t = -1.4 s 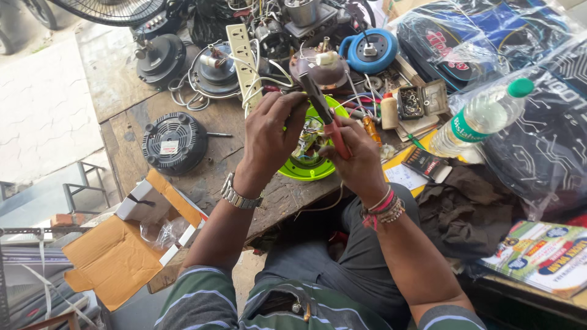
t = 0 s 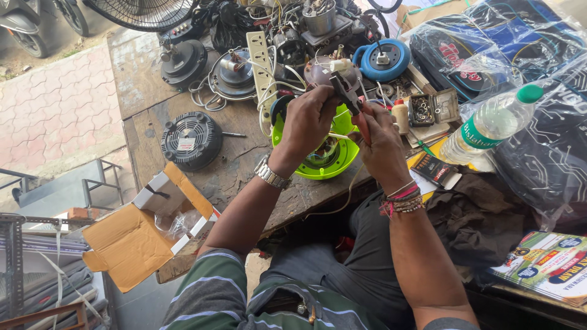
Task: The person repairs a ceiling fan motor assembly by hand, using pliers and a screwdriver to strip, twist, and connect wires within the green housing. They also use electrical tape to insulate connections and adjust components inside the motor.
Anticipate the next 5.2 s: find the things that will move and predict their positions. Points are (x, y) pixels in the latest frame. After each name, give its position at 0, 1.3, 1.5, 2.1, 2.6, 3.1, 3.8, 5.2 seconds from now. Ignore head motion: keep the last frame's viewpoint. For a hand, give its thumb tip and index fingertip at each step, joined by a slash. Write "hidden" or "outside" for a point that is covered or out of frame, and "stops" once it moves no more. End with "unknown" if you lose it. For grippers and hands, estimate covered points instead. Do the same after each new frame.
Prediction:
red-handled pliers: (354, 108) (371, 118) (368, 121) (378, 101) (371, 116) (385, 106) (379, 103) (372, 107)
thin motor wires: (334, 103) (349, 101) (347, 102) (351, 96) (351, 101) (348, 104) (354, 94) (349, 102)
left hand: (336, 99)/(334, 93) (354, 95)/(353, 97) (343, 98)/(342, 100) (354, 81)/(357, 83) (360, 94)/(357, 98) (343, 87)/(347, 92) (352, 81)/(359, 85) (357, 96)/(362, 91)
right hand: (356, 135)/(357, 108) (376, 140)/(362, 148) (385, 145)/(378, 156) (362, 125)/(363, 107) (367, 135)/(360, 135) (383, 127)/(373, 126) (371, 125)/(380, 98) (362, 136)/(374, 108)

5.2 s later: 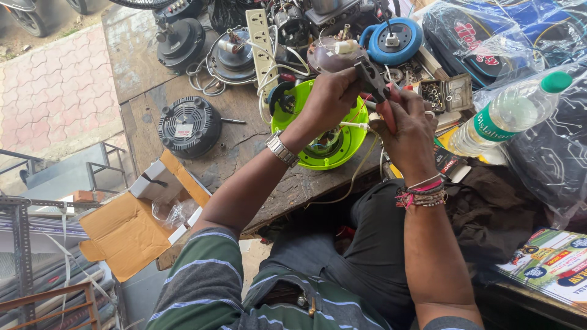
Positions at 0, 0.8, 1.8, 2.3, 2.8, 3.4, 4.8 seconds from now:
red-handled pliers: (381, 96) (385, 95) (396, 104) (454, 203) stops
thin motor wires: (356, 90) (363, 89) (353, 92) (326, 96) (324, 104) (322, 108) (333, 99)
left hand: (365, 83)/(371, 77) (368, 79)/(370, 77) (340, 89)/(341, 94) (307, 94)/(312, 93) (321, 98)/(324, 106) (315, 120)/(310, 114) (326, 100)/(320, 98)
right hand: (369, 127)/(384, 96) (374, 120)/(384, 102) (413, 123)/(389, 134) (453, 227)/(467, 209) (326, 106)/(318, 76) (329, 115)/(325, 107) (338, 100)/(346, 103)

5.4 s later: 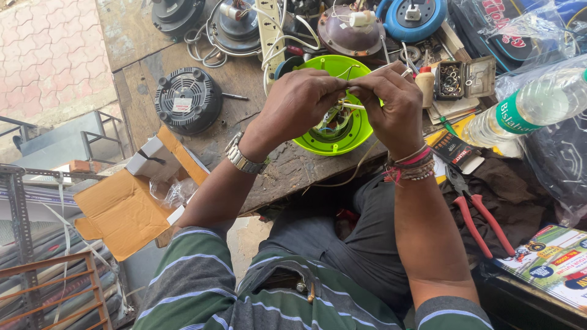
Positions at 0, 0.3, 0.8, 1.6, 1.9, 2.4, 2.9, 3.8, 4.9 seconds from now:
thin motor wires: (348, 84) (346, 85) (347, 84) (350, 83) (352, 85) (355, 84) (351, 82) (347, 82) (321, 87)
left hand: (343, 96)/(343, 87) (341, 94)/(331, 91) (339, 90)/(330, 90) (344, 91)/(340, 85) (347, 91)/(345, 85) (351, 91)/(349, 84) (344, 85)/(343, 79) (344, 88)/(337, 83) (293, 62)/(298, 49)
right hand: (351, 85)/(352, 79) (352, 84)/(357, 86) (358, 80)/(358, 71) (384, 69)/(361, 73) (378, 79)/(363, 77) (370, 78)/(363, 73) (356, 81)/(358, 78) (353, 85)/(353, 77) (326, 94)/(331, 87)

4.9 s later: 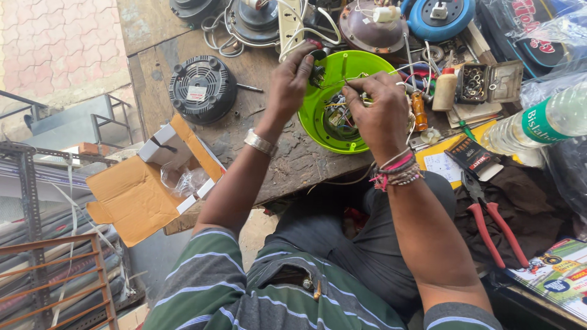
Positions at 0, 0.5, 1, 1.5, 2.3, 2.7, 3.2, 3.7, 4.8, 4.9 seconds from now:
thin motor wires: (341, 82) (321, 85) (323, 85) (351, 83) (345, 89) (341, 90) (345, 100) (350, 92) stops
left hand: (313, 55)/(319, 42) (306, 64)/(308, 54) (306, 64)/(308, 54) (343, 92)/(348, 73) (334, 79)/(335, 85) (329, 79)/(330, 87) (315, 75)/(318, 80) (318, 74)/(320, 80) (324, 74)/(331, 81) (323, 74)/(330, 81)
right hand: (346, 91)/(351, 84) (322, 88)/(328, 84) (328, 90)/(333, 87) (355, 90)/(359, 82) (352, 88)/(357, 77) (350, 88)/(355, 81) (457, 47)/(457, 52) (471, 104)/(467, 99) (360, 104)/(361, 86) (360, 103)/(361, 84)

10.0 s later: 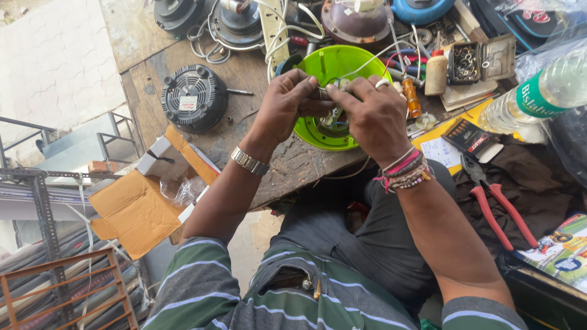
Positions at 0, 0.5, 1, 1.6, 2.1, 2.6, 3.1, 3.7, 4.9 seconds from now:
left hand: (312, 78)/(315, 84) (310, 74)/(311, 80) (312, 77)/(314, 84) (312, 79)/(315, 85) (313, 79)/(317, 87) (312, 78)/(316, 86) (310, 76)/(311, 81) (303, 77)/(306, 83) (297, 78)/(301, 82)
right hand: (351, 103)/(332, 88) (340, 100)/(333, 82) (341, 104)/(333, 88) (338, 110)/(327, 89) (346, 111)/(332, 91) (388, 84)/(386, 70) (457, 89)/(458, 76) (418, 61)/(419, 54) (360, 67)/(362, 62)

